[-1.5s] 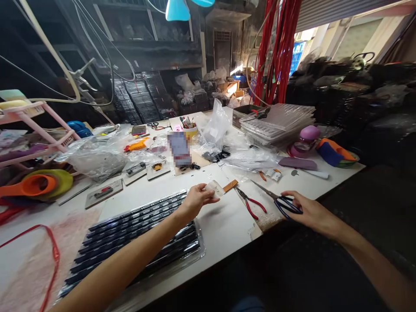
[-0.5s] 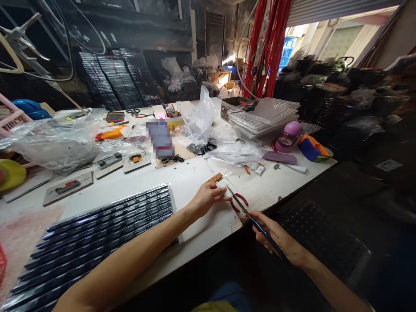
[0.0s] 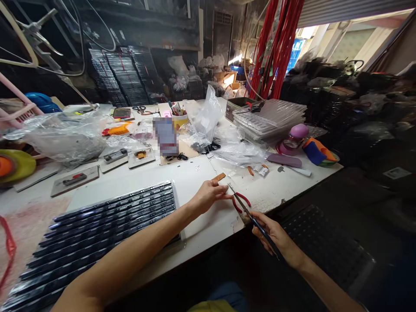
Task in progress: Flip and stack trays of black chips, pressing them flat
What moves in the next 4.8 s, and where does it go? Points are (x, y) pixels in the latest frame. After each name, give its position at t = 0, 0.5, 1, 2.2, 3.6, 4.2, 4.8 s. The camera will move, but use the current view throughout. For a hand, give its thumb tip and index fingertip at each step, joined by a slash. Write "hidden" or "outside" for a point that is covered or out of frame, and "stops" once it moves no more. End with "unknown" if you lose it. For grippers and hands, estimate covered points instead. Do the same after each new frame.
black-handled scissors: (254, 220) (241, 185) (236, 176) (246, 174) stops
small white paper label: (226, 185) (214, 163) (200, 166) (206, 202) (204, 203) (209, 208) (210, 208)
black pen: hidden hidden hidden hidden (221, 211) (231, 215) (229, 212)
left hand: (233, 187)/(226, 191) (220, 157)/(221, 159) (203, 164)/(202, 166) (197, 228)/(202, 211) (196, 219)/(200, 209) (199, 240)/(202, 216) (199, 244)/(203, 218)
right hand: (250, 226)/(245, 214) (233, 182)/(236, 186) (233, 177)/(234, 173) (223, 172)/(222, 170) (210, 198)/(207, 201) (216, 204)/(208, 198) (212, 201)/(207, 195)

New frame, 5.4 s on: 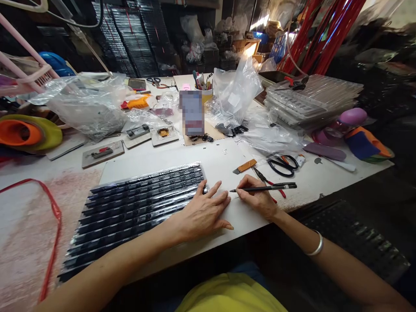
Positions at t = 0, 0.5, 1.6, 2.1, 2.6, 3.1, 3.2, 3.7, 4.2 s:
black pen: (263, 188) (260, 193) (264, 189) (264, 193) (261, 198) (262, 195) (262, 195) (263, 194) (265, 190)
right hand: (238, 189)/(241, 192) (235, 193)/(240, 199) (238, 188)/(241, 194) (240, 192)/(243, 198) (238, 194)/(242, 200) (239, 193)/(242, 200) (238, 194)/(242, 200) (239, 193)/(244, 199) (242, 191)/(245, 196)

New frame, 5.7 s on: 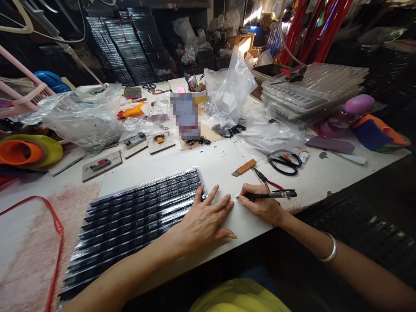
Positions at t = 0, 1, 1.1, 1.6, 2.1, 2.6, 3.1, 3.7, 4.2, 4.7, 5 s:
black pen: (266, 195) (267, 193) (269, 187) (267, 197) (267, 196) (267, 196) (272, 186) (269, 193) stops

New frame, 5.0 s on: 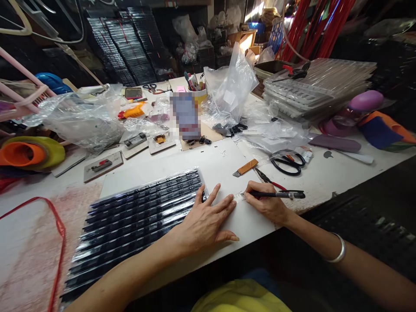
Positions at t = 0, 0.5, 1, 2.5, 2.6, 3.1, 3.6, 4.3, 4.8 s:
black pen: (273, 194) (273, 195) (275, 192) (264, 204) (265, 203) (265, 204) (265, 204) (268, 195) (267, 200)
right hand: (247, 194)/(251, 200) (248, 194)/(252, 201) (247, 194)/(251, 201) (238, 203)/(241, 210) (238, 203)/(242, 209) (238, 203)/(243, 210) (239, 204)/(244, 210) (241, 199)/(243, 205) (240, 203)/(244, 209)

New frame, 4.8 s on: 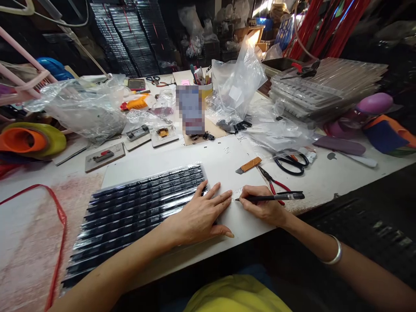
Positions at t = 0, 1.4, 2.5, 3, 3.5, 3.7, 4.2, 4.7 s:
black pen: (270, 198) (273, 195) (271, 198) (270, 198) (273, 198) (271, 199) (276, 191) (273, 193)
right hand: (243, 199)/(246, 205) (244, 195)/(248, 202) (243, 197)/(247, 204) (243, 198)/(247, 204) (243, 197)/(247, 203) (243, 198)/(248, 205) (247, 192)/(250, 198) (245, 195)/(250, 201)

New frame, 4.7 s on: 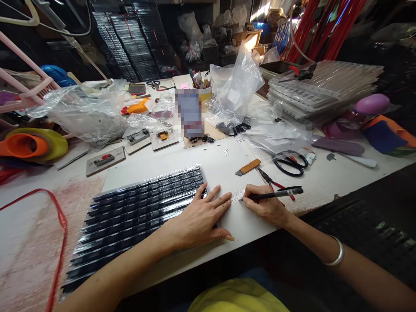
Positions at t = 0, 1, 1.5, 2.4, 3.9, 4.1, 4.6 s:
small white paper label: (238, 196) (238, 196) (237, 199) (244, 181) (200, 199) (210, 203) (262, 294)
black pen: (271, 195) (257, 150) (252, 161) stops
tray of black chips: (142, 221) (142, 221) (142, 221) (142, 221) (165, 213) (166, 218) (223, 267)
clear plastic tray lid: (142, 219) (142, 219) (142, 219) (138, 201) (165, 211) (166, 215) (223, 267)
left hand: (235, 240)/(236, 203) (235, 245)/(236, 204) (200, 249)/(205, 206) (103, 279)/(85, 249) (113, 222)/(107, 208) (111, 221)/(112, 206) (164, 211)/(174, 198)
right hand: (245, 197)/(250, 204) (256, 156)/(265, 160) (244, 191)/(247, 194) (241, 181)/(241, 187) (215, 190)/(205, 175) (221, 199)/(210, 183) (292, 297)/(282, 270)

